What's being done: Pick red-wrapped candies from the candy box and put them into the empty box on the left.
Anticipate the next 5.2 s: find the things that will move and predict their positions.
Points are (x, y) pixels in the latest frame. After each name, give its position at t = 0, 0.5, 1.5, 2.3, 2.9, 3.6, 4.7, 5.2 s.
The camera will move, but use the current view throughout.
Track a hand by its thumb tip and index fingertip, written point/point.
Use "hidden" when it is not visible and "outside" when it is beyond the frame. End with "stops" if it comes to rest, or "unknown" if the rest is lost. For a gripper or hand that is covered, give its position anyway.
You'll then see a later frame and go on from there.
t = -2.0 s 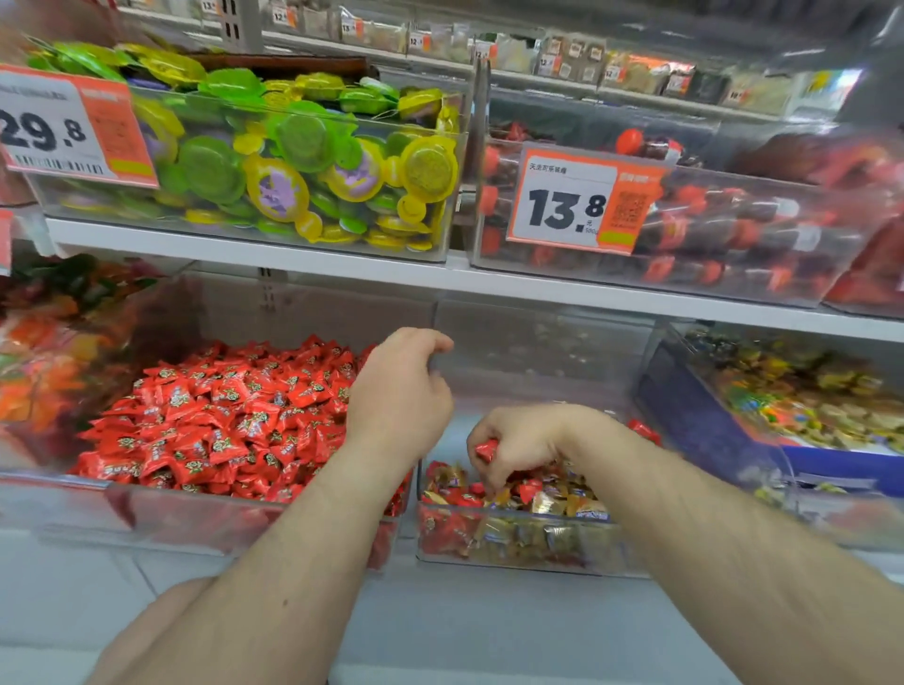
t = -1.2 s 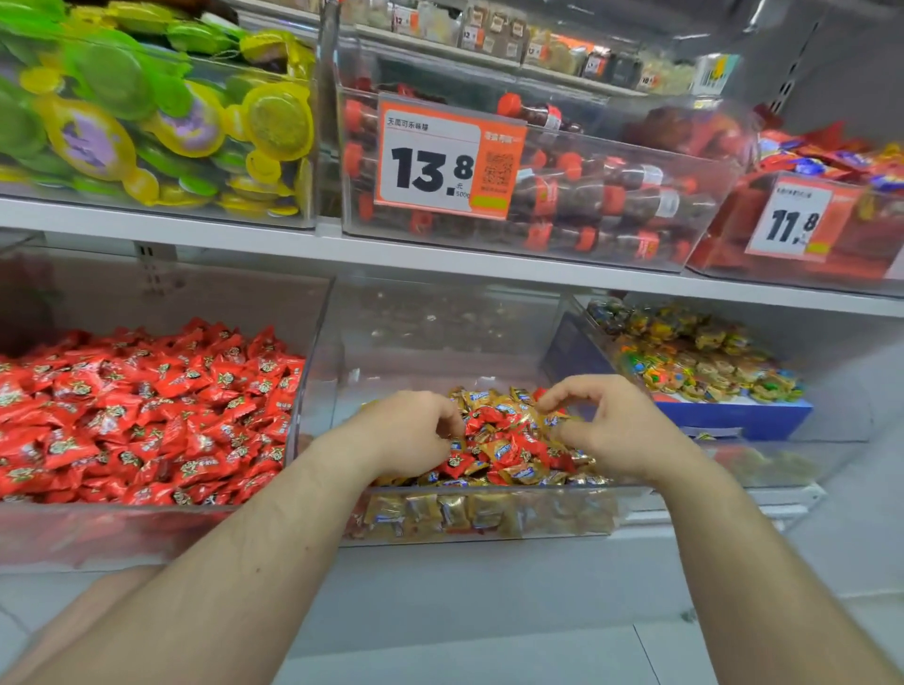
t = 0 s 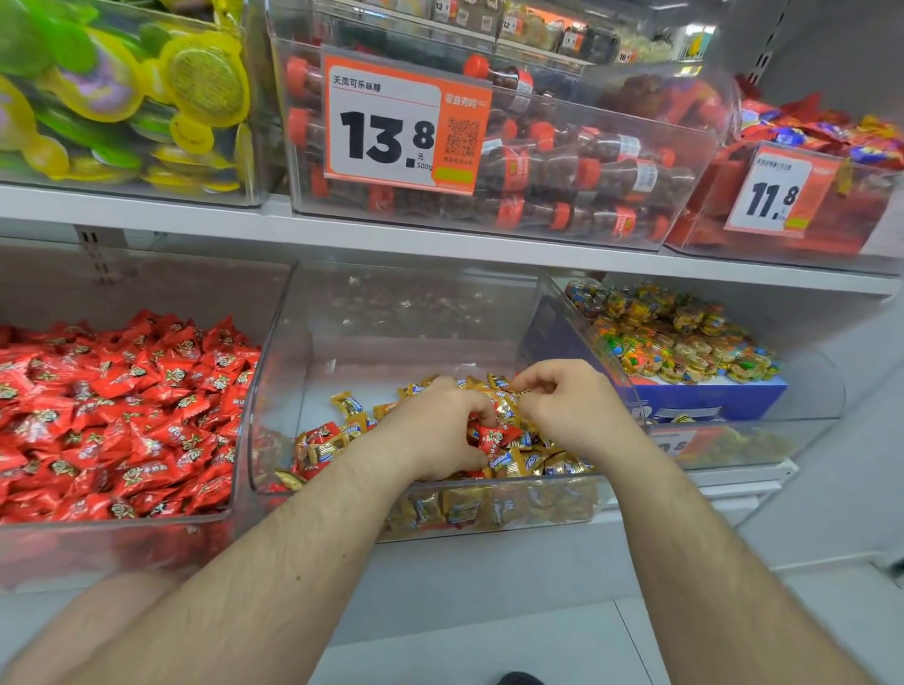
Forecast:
bunch of red-wrapped candies: (412, 385) (403, 362) (407, 402) hidden hidden (199, 325) hidden hidden
bunch of red-wrapped candies: hidden (491, 422) (485, 377) (515, 401) (546, 380) (439, 358) hidden hidden
left hand: (488, 455)/(497, 418) (421, 356)/(430, 351) (424, 412)/(388, 420) (377, 447)/(379, 449) (467, 467)/(446, 455) (220, 288)/(241, 298) (46, 331)/(44, 279) (342, 357)/(376, 345)
right hand: (525, 398)/(506, 386) (484, 440)/(476, 419) (467, 377)/(455, 368) (475, 350)/(474, 362) (525, 341)/(517, 361) (422, 315)/(408, 340) (200, 264)/(195, 306) (478, 294)/(448, 310)

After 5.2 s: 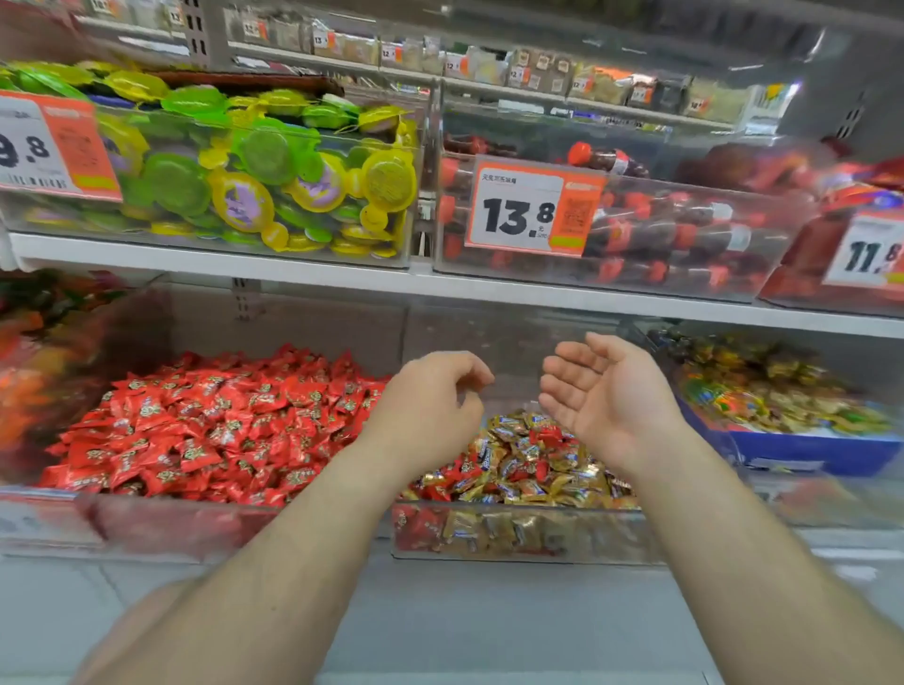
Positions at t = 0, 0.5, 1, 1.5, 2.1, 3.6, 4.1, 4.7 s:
bunch of red-wrapped candies: hidden hidden hidden hidden hidden (369, 365) (239, 367) hidden
bunch of red-wrapped candies: hidden hidden (574, 397) (575, 398) (576, 400) (556, 411) (364, 355) hidden
left hand: (465, 389)/(492, 380) (444, 487)/(446, 481) (462, 423)/(465, 424) (456, 467)/(472, 471) (440, 446)/(457, 436) (385, 340)/(399, 319) (214, 337)/(250, 333) (303, 417)/(291, 370)
right hand: (581, 339)/(555, 352) (531, 463)/(518, 444) (574, 396)/(557, 381) (546, 424)/(549, 419) (562, 416)/(545, 413) (544, 372)/(518, 380) (330, 324)/(324, 346) (303, 448)/(299, 375)

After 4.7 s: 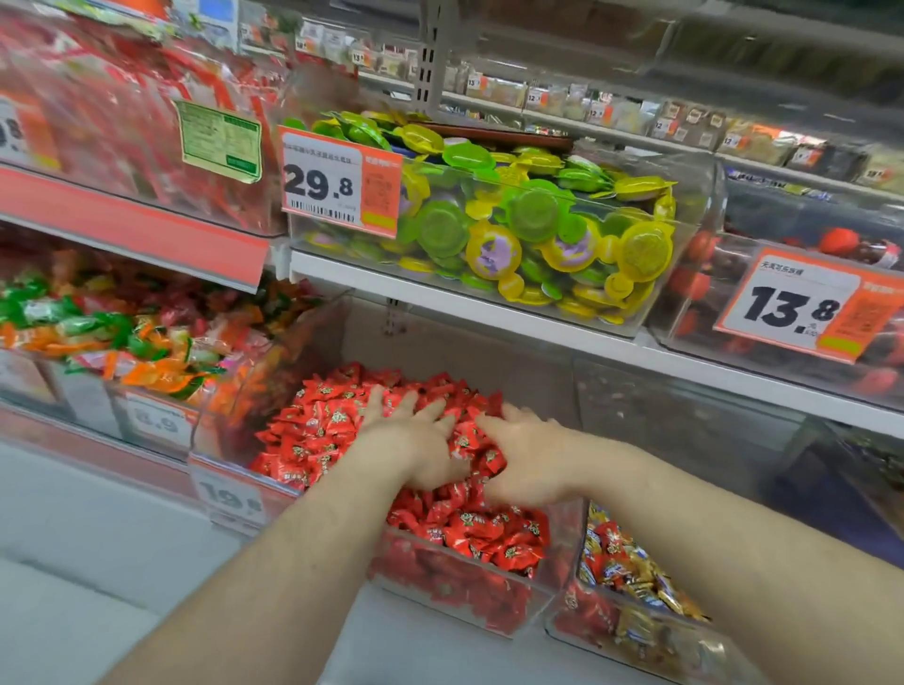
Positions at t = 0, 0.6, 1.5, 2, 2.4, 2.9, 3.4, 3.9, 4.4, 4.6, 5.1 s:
bunch of red-wrapped candies: hidden hidden hidden hidden hidden hidden hidden hidden hidden (701, 579) (685, 547)
bunch of red-wrapped candies: hidden hidden hidden hidden hidden hidden hidden hidden (826, 619) (807, 614) (901, 551)
left hand: (468, 455)/(454, 402) (398, 438)/(381, 388) (430, 494)/(425, 444) (566, 447)/(576, 400) (689, 529)/(711, 489) (639, 514)/(641, 471) (630, 502)/(641, 470) (667, 520)/(681, 512) (723, 610)/(686, 571) (687, 572)/(682, 565) (740, 609)/(700, 570)
right hand: (476, 491)/(470, 412) (444, 454)/(461, 404) (462, 534)/(480, 519) (599, 457)/(571, 456) (788, 506)/(776, 516) (728, 480)/(733, 509) (627, 484)/(615, 516) (795, 504)/(752, 549) (845, 511)/(812, 541) (783, 583)/(786, 570) (898, 545)/(857, 525)

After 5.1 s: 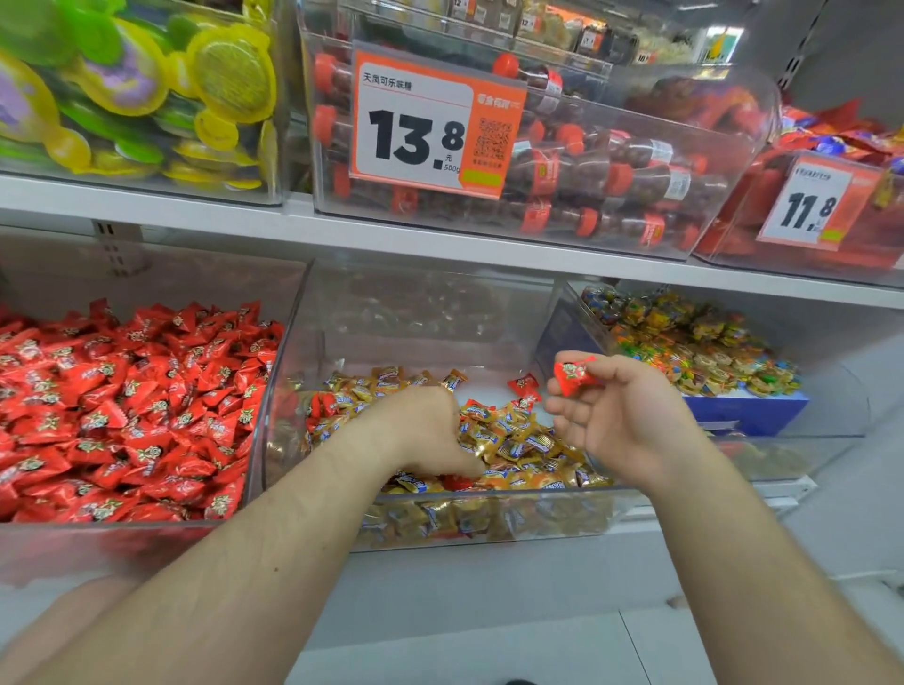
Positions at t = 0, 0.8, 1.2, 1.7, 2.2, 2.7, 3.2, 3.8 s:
bunch of red-wrapped candies: (418, 426) (372, 382) (360, 364) (343, 338) (324, 310) (203, 352) (50, 358) hidden
bunch of red-wrapped candies: (572, 376) (433, 450) (553, 371) (515, 376) (468, 382) (412, 389) (138, 372) hidden
left hand: (472, 466)/(437, 443) (384, 344)/(383, 348) (424, 384)/(432, 393) (423, 407)/(408, 396) (357, 316)/(325, 315) (221, 327)/(231, 325) (10, 296)/(80, 293) (282, 330)/(292, 317)
right hand: (579, 371)/(551, 363) (450, 452)/(442, 445) (534, 357)/(535, 358) (478, 352)/(505, 377) (455, 426)/(443, 434) (374, 349)/(363, 361) (148, 263)/(172, 327) (410, 302)/(389, 329)

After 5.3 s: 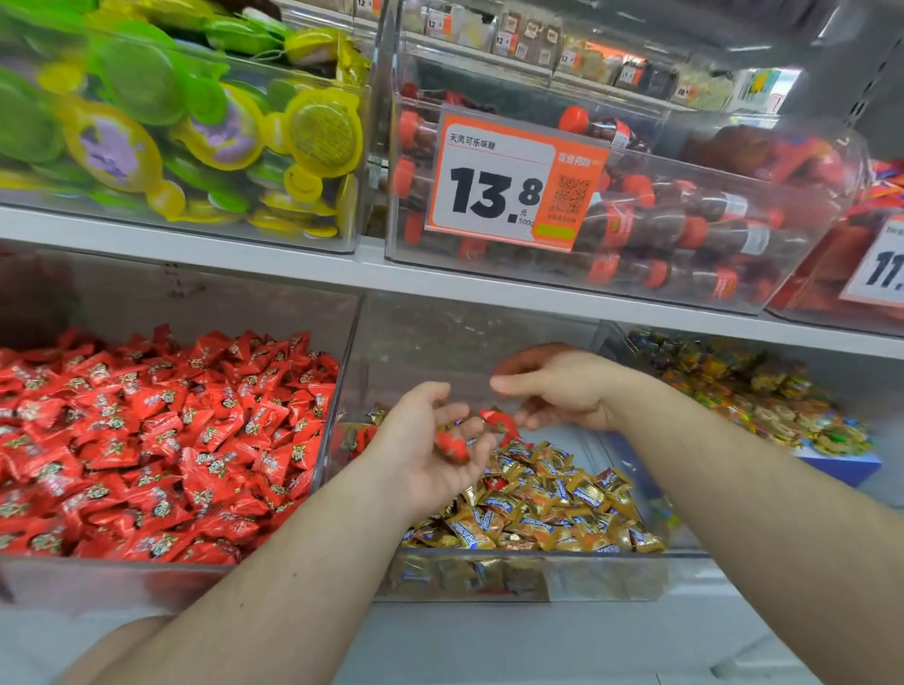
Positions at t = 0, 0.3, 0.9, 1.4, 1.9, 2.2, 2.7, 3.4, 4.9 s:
bunch of red-wrapped candies: (452, 445) (458, 446) (471, 447) (480, 448) (446, 423) (441, 418) (442, 430) (462, 454) hidden
left hand: (451, 388)/(476, 412) (453, 430)/(468, 412) (476, 467)/(493, 466) (478, 446)/(467, 446) (443, 417)/(465, 423) (447, 417)/(468, 418) (456, 428)/(471, 437) (463, 425)/(485, 421) (281, 378)/(298, 372)
right hand: (489, 393)/(489, 386) (515, 439)/(521, 429) (588, 413)/(576, 415) (599, 463)/(607, 475) (540, 459)/(536, 447) (580, 430)/(551, 432) (620, 454)/(612, 459) (578, 424)/(576, 423) (422, 417)/(414, 428)

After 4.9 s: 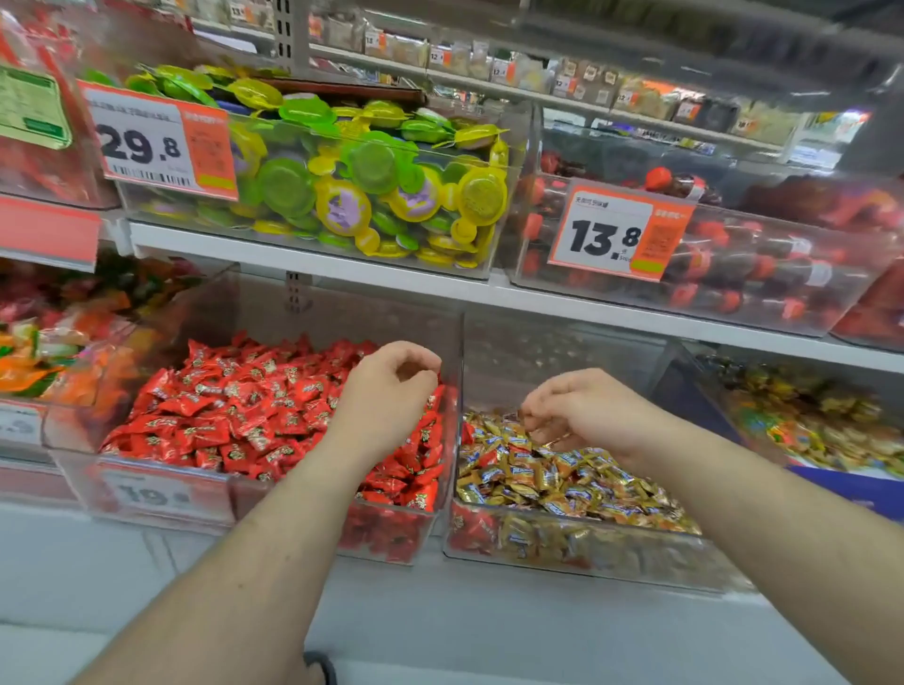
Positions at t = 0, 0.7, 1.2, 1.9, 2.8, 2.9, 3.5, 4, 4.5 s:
bunch of red-wrapped candies: hidden hidden hidden hidden hidden hidden (560, 445) (564, 393) (384, 381)
bunch of red-wrapped candies: hidden hidden hidden (671, 516) hidden hidden (714, 448) (662, 398) (541, 402)
left hand: (428, 372)/(443, 367) (460, 388)/(460, 373) (462, 385)/(473, 374) (523, 434)/(542, 439) (517, 429)/(521, 435) (524, 429)/(531, 431) (549, 458)/(545, 447) (571, 380)/(576, 393) (387, 364)/(399, 370)
right hand: (530, 409)/(523, 418) (452, 493)/(464, 503) (602, 522)/(600, 511) (659, 494)/(666, 484) (668, 473)/(659, 490) (661, 479)/(669, 499) (685, 428)/(706, 425) (646, 373)/(642, 381) (527, 374)/(532, 378)

